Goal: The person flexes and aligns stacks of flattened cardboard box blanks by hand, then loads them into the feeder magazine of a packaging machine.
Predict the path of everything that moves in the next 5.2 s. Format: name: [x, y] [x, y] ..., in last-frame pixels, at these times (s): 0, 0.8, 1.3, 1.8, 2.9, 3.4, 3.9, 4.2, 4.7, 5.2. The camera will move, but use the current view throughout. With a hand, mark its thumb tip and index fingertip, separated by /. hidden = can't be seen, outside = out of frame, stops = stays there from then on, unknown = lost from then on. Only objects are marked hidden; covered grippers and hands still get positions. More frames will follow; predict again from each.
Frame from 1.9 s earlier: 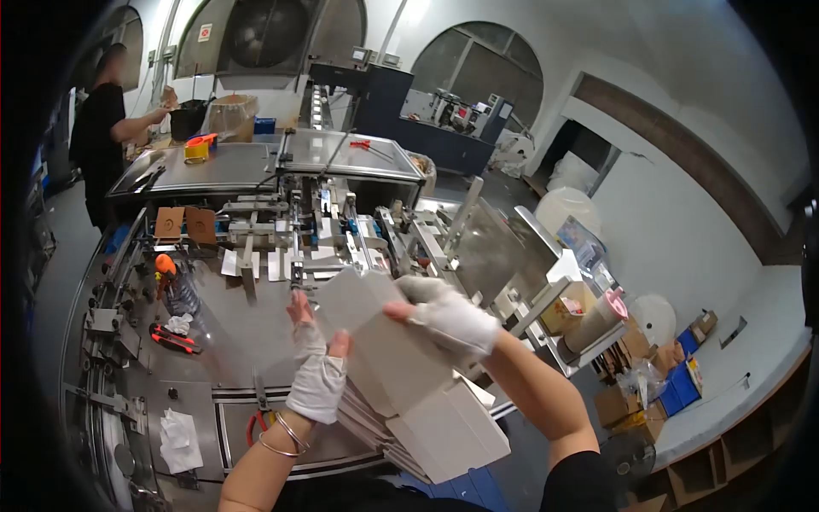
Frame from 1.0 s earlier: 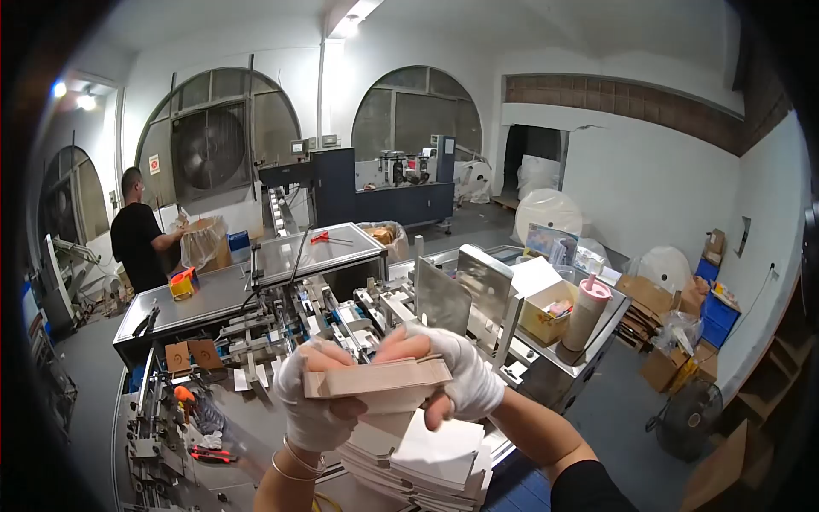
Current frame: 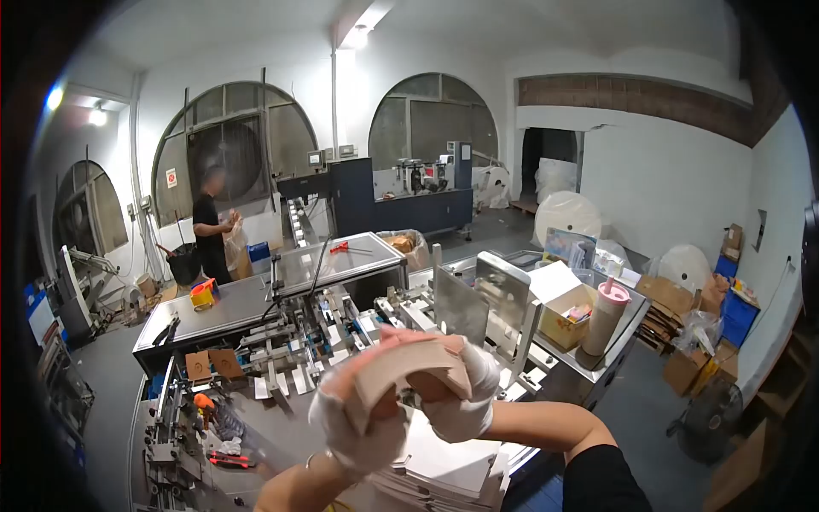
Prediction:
stack of flat cardboard box blanks: [407, 371] [394, 311] [507, 281] [478, 282] hidden hidden hidden hidden hidden hidden
stack of flat cardboard box blanks: hidden hidden hidden hidden [395, 432] [399, 430] [382, 350] [402, 375] [415, 371] [403, 376]
left hand: [403, 380]/[377, 356] [340, 255]/[347, 248] [442, 238]/[445, 234] [425, 254]/[426, 248] [337, 397]/[299, 359] [367, 418]/[309, 394] [373, 380]/[343, 341] [405, 397]/[363, 356] [414, 383]/[382, 350] [395, 383]/[355, 351]
right hand: [400, 381]/[403, 332] [441, 374]/[436, 265] [559, 313]/[555, 293] [519, 294]/[517, 289] [428, 408]/[424, 382] [377, 404]/[385, 393] [395, 356]/[395, 304] [428, 400]/[400, 310] [400, 387]/[407, 332] [407, 378]/[401, 323]

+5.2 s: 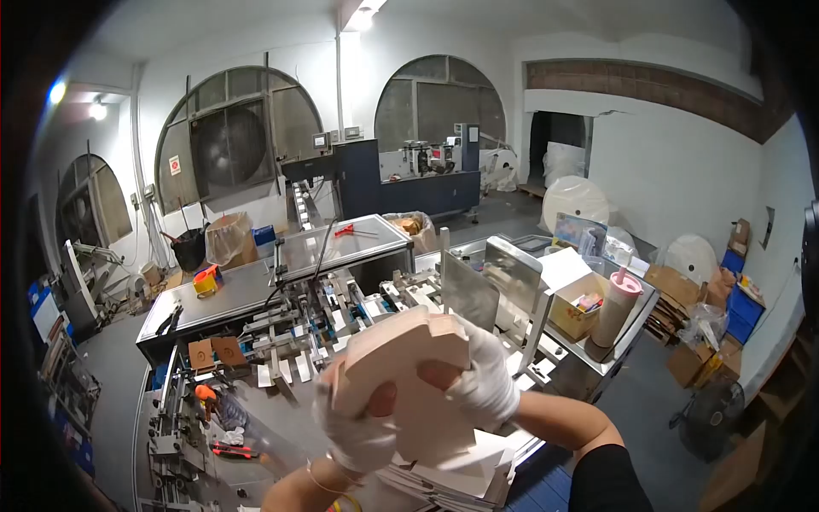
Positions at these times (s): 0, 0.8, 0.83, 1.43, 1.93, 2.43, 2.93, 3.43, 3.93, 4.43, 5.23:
stack of flat cardboard box blanks: [409, 378] [414, 376] [420, 378] [367, 349] [308, 448] [214, 443] [238, 419] [304, 439] [308, 394] [306, 383] [342, 396]
left hand: [401, 384]/[357, 349] [399, 402]/[379, 341] [404, 404]/[388, 343] [329, 385]/[276, 343] outside/[251, 489] outside/[229, 462] [270, 499]/[256, 460] [343, 511]/[338, 493] [296, 486]/[281, 451] [290, 470]/[282, 431] [304, 432]/[314, 399]
right hand: [414, 380]/[407, 317] [438, 405]/[408, 320] [434, 402]/[412, 325] [440, 342]/[424, 306] [343, 398]/[315, 375] [263, 334]/[251, 347] [230, 312]/[229, 334] [273, 408]/[277, 427] [294, 349]/[282, 376] [345, 292]/[315, 306] [380, 437]/[354, 344]

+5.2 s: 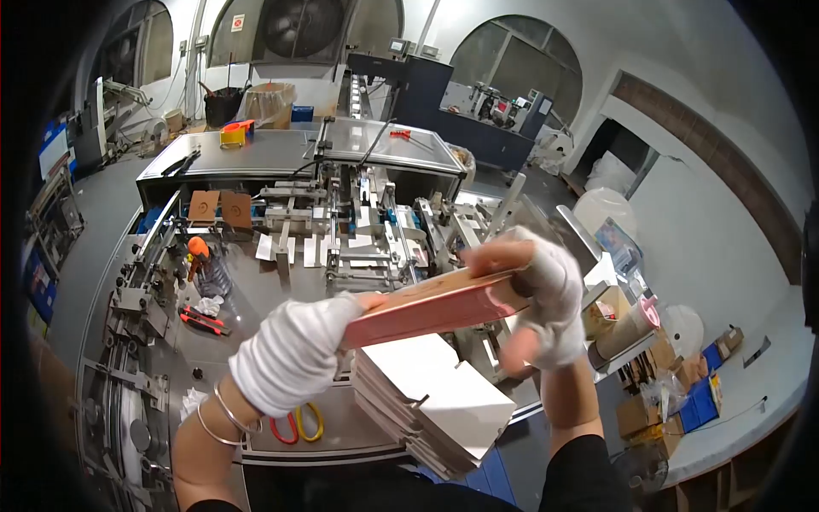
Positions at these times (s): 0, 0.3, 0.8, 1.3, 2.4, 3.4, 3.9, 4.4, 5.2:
stack of flat cardboard box blanks: [435, 307] [508, 228] [477, 286] [507, 294] [576, 238] hidden hidden hidden hidden
stack of flat cardboard box blanks: hidden hidden hidden hidden hidden [436, 361] [419, 367] [457, 327] [548, 344]
left hand: [341, 337]/[377, 298] [421, 298]/[443, 240] [449, 326]/[471, 276] [444, 319]/[474, 294] [533, 172]/[536, 171] [408, 243]/[380, 205] [409, 373]/[343, 338] [461, 384]/[354, 303] [507, 387]/[530, 329]
right hand: [509, 378]/[501, 250] [539, 201]/[563, 169] [484, 282]/[554, 235] [586, 308]/[561, 298] [630, 287]/[630, 266] [460, 362]/[461, 331] [421, 331]/[421, 323] [498, 317]/[483, 285] [578, 316]/[596, 299]

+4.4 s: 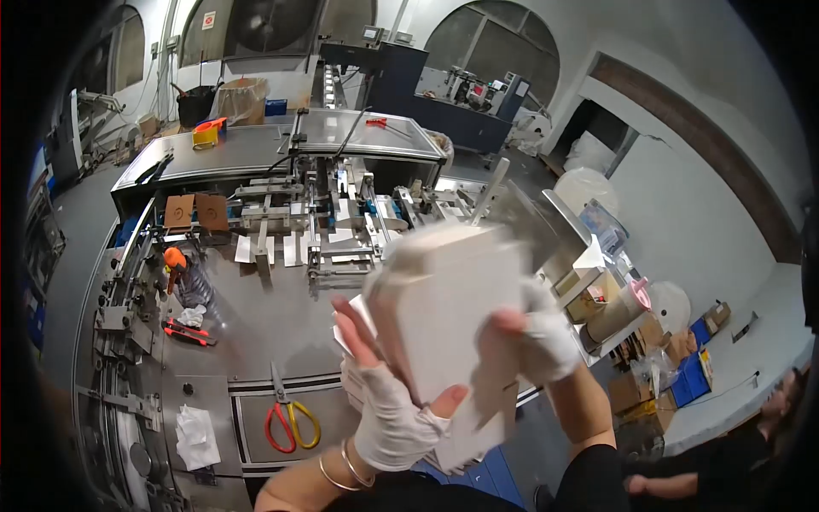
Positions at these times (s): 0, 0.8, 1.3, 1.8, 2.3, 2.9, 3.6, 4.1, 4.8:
stack of flat cardboard box blanks: [454, 333] [554, 347] [537, 411] [548, 400] [595, 303] [518, 307] [517, 304] [560, 343] [505, 332]
left hand: [461, 389]/[340, 314] [508, 387]/[530, 326] [507, 467]/[521, 451] [502, 431]/[528, 413] [527, 340]/[565, 288] [475, 393]/[472, 334] [477, 397]/[472, 323] [456, 412]/[465, 383] [454, 359]/[454, 258]
right hand: [498, 319]/[477, 282] [588, 320]/[602, 297] [575, 386]/[585, 387] [594, 386]/[597, 389] [698, 331]/[660, 257] [569, 299]/[509, 267] [542, 311]/[495, 297] [551, 360]/[510, 348] [504, 358]/[546, 339]

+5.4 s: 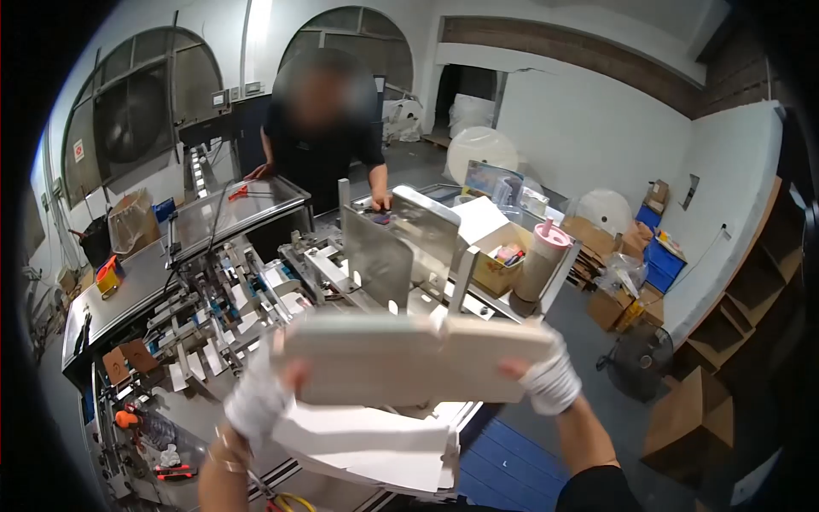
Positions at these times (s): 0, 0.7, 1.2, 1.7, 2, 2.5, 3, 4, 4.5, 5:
stack of flat cardboard box blanks: [412, 361] [473, 203] [433, 197] [411, 264] hidden hidden hidden hidden hidden hidden
stack of flat cardboard box blanks: hidden hidden hidden hidden [359, 434] [345, 436] [326, 442] [333, 397] [331, 394] [325, 392]
left hand: [308, 363]/[300, 325] [391, 171]/[393, 171] [357, 156]/[357, 150] [336, 220]/[337, 221] [302, 263]/[299, 262] [274, 412]/[257, 388] [325, 444]/[254, 430] [349, 423]/[306, 373] [341, 408]/[285, 361] [331, 412]/[261, 370]
right hand: [494, 369]/[500, 337] [548, 212]/[516, 192] [512, 197]/[496, 212] [461, 273]/[463, 298] [486, 379]/[488, 393] [399, 435]/[397, 397] [322, 427]/[323, 389] [375, 399]/[350, 290] [390, 358]/[358, 307] [361, 416]/[348, 353]

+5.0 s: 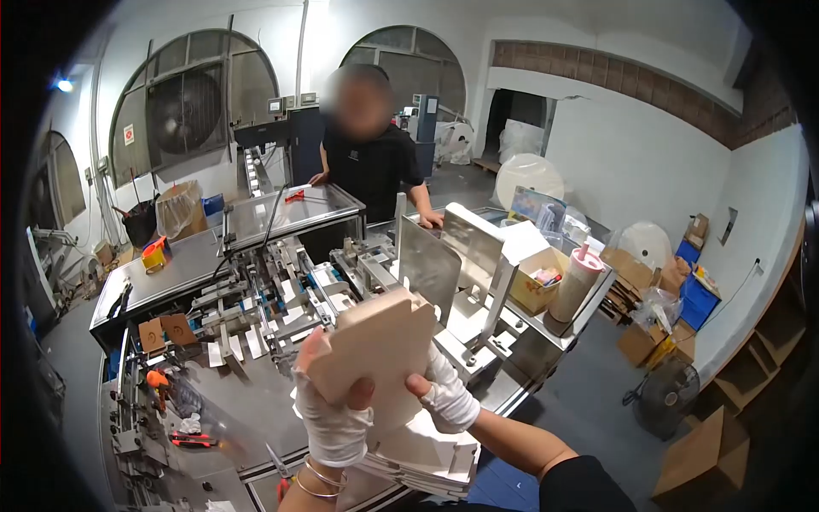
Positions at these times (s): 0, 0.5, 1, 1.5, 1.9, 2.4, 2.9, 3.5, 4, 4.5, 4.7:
stack of flat cardboard box blanks: [377, 358] [367, 348] [366, 354] [379, 376] [401, 436] [418, 373] [400, 409] [455, 360] [522, 378] [514, 349] [519, 339]
left hand: [379, 378]/[321, 338] [361, 378]/[315, 337] [371, 404]/[329, 368] [388, 414]/[372, 378] [424, 469]/[425, 447] [416, 410]/[418, 375] [403, 447]/[413, 423] [415, 428]/[402, 392] [432, 445]/[430, 402] [450, 447]/[393, 363] [460, 423]/[403, 322]
right hand: [403, 388]/[397, 338] [384, 401]/[395, 336] [391, 365]/[404, 297] [365, 390]/[399, 297] [374, 404]/[417, 387] [424, 421]/[441, 318] [343, 367]/[397, 341] [473, 347]/[442, 347] [513, 340]/[493, 360] [510, 338]/[472, 341] [511, 331]/[475, 317]

